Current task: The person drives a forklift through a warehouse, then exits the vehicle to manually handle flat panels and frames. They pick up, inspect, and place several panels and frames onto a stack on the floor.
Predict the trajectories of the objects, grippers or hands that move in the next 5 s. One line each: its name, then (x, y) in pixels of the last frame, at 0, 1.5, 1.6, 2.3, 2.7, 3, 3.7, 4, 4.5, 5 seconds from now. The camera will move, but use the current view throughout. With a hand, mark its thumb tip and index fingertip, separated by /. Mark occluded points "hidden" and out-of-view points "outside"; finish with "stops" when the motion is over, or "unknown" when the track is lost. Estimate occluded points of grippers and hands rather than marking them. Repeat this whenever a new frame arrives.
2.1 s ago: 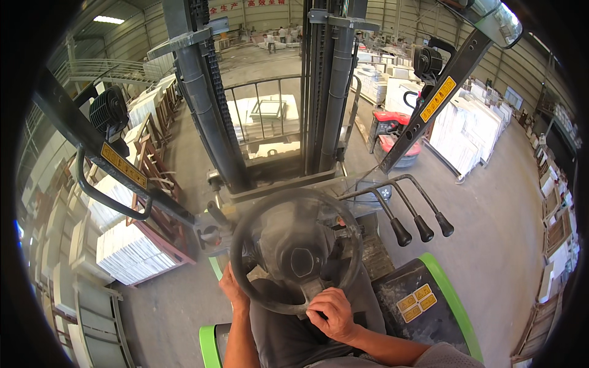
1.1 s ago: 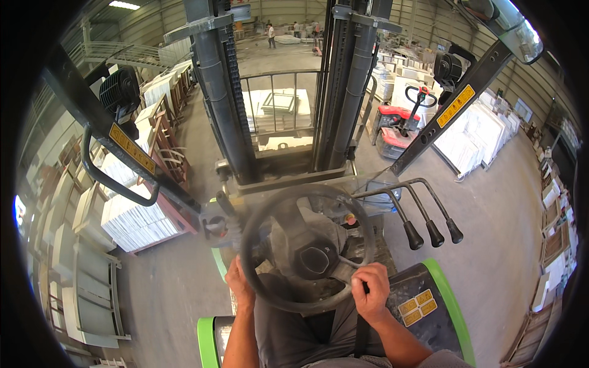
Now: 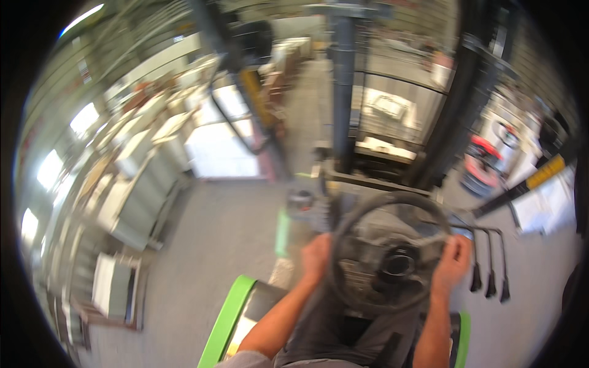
black forklift steering wheel: (392, 254) (387, 306) (382, 323) (374, 360) outside outside outside outside outside outside
left hand: (325, 237)/(327, 242) (318, 286)/(319, 294) (313, 300)/(314, 306) (308, 328)/(310, 332) (311, 337)/(313, 338) (315, 340)/(316, 340) (311, 361)/(313, 364) (312, 367)/(313, 366) outside outside
right hand: (452, 239)/(452, 239) (451, 317)/(449, 316) (453, 321)/(452, 320) (446, 326)/(448, 322) (400, 343)/(405, 338) (361, 363)/(367, 360) outside outside outside outside

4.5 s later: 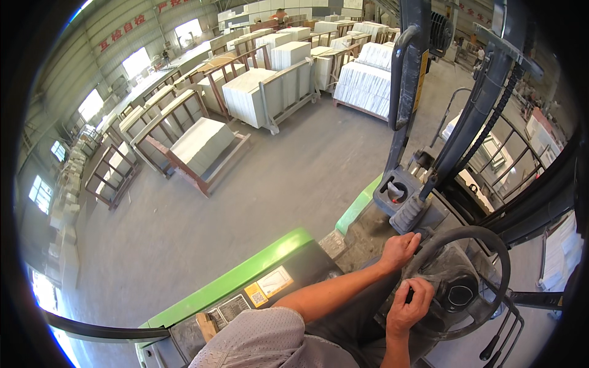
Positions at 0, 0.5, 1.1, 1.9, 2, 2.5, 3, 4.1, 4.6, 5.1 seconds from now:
black forklift steering wheel: (456, 283) (457, 287) (460, 297) (463, 306) (462, 306) (464, 310) (460, 319) (430, 355) (431, 349) (429, 350)
left hand: (419, 235)/(411, 245) (419, 237)/(412, 247) (421, 245)/(413, 254) (424, 251)/(416, 260) (424, 251)/(416, 260) (425, 254)/(417, 262) (423, 257)/(415, 264) (225, 184)/(219, 178) (228, 192)/(221, 182) (228, 189)/(220, 177)
right hand: (407, 282)/(409, 282) (408, 287)/(411, 287) (408, 297)/(411, 297) (411, 305)/(413, 306) (411, 306)/(413, 306) (413, 307)/(416, 308) (419, 295)/(422, 298) (484, 304)/(485, 303) stops

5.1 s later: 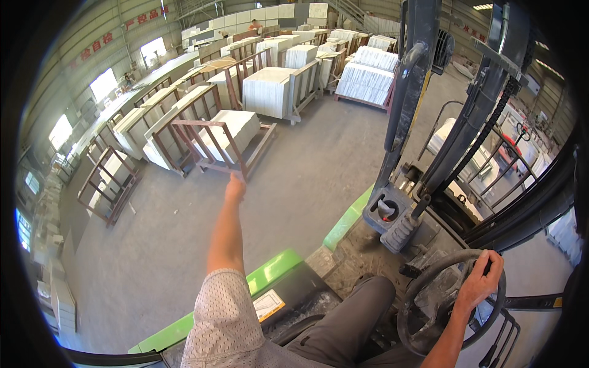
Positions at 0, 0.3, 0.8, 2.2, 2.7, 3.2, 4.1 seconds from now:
black forklift steering wheel: (452, 304) (449, 309) (443, 327) (407, 364) outside outside outside
left hand: (240, 184)/(232, 173) (239, 188)/(232, 177) (233, 193)/(230, 180) (351, 311)/(349, 307) (359, 320)/(355, 316) (355, 337)/(352, 329) (327, 339)/(329, 325)
right hand: (487, 253)/(488, 254) (486, 260)/(487, 260) (479, 277)/(481, 277) (478, 364)/(479, 361) outside outside outside

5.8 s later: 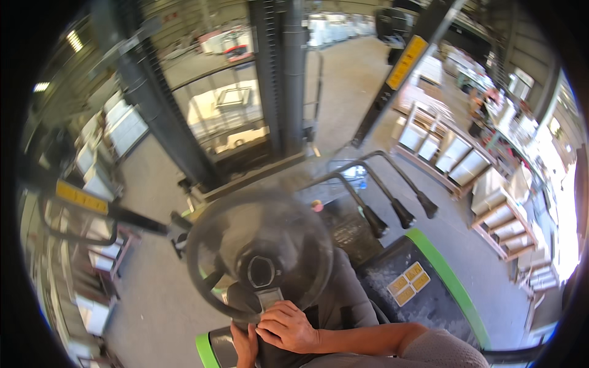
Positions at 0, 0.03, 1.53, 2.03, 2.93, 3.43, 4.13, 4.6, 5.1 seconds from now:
black forklift steering wheel: (260, 258) (262, 260) (255, 305) (250, 271) (228, 262) (213, 222) (186, 149) (178, 125) (181, 123)
left hand: (253, 326)/(232, 317) (253, 323)/(235, 316) (288, 316)/(290, 314) (295, 308)/(296, 305) (280, 288)/(281, 286) (251, 269)/(254, 270) (214, 198)/(214, 204) (197, 165)/(198, 170) (168, 150)/(171, 152)
right hand: (261, 328)/(263, 324) (258, 331)/(260, 327) (213, 242)/(217, 241) (290, 321)/(294, 320) (225, 193)/(230, 188) (249, 239)/(253, 238) (198, 157)/(202, 157) (187, 120)/(190, 123) (189, 103)/(193, 104)

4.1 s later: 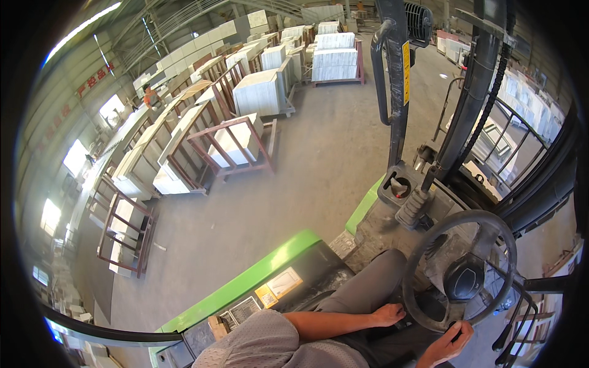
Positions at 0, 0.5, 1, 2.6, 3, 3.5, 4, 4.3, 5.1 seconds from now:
black forklift steering wheel: (459, 271) (459, 171) (445, 147) (411, 98) (404, 84) (406, 80) (421, 90) (423, 75) (430, 82)
left hand: (404, 312)/(398, 312) (425, 230)/(420, 234) (407, 163)/(409, 169) (270, 124)/(270, 129) (310, 122)/(307, 123) (365, 104)/(362, 106) (384, 108)/(381, 112) (393, 110)/(391, 113) (395, 120)/(392, 122)
right hand: (460, 323)/(461, 322) (481, 193)/(480, 199) (475, 140)/(478, 145) (420, 82)/(422, 85) (405, 75)/(408, 77) (403, 85)/(405, 87) (434, 86)/(434, 87) (428, 70)/(429, 70) (432, 89)/(433, 87)

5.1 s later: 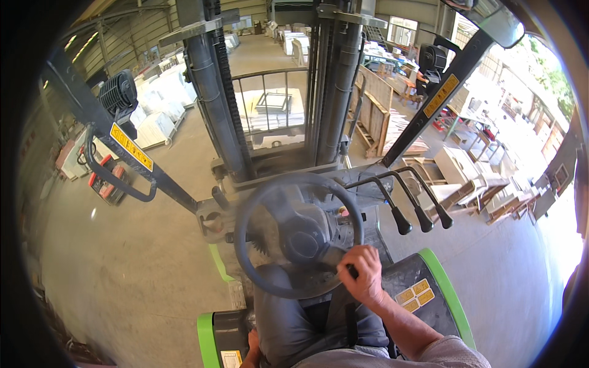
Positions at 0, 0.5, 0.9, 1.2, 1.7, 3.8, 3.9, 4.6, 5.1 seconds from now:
black forklift steering wheel: (299, 236) (308, 237) (312, 240) (311, 240) (317, 247) (277, 193) (278, 192) (287, 222) (289, 233)
left hand: (260, 328)/(258, 330) (269, 325)/(267, 326) (271, 327)/(268, 329) (271, 327)/(268, 327) (255, 309)/(256, 311) (89, 281)/(71, 234) (91, 273)/(75, 226) (103, 205)/(99, 158) (162, 235)/(154, 195)
right hand: (341, 267)/(346, 263) (351, 263)/(356, 259) (355, 266)/(359, 262) (353, 267)/(357, 264) (329, 295)/(334, 292) (268, 247)/(269, 242) (270, 249)/(271, 244) (337, 232)/(338, 229) (337, 215)/(340, 212)

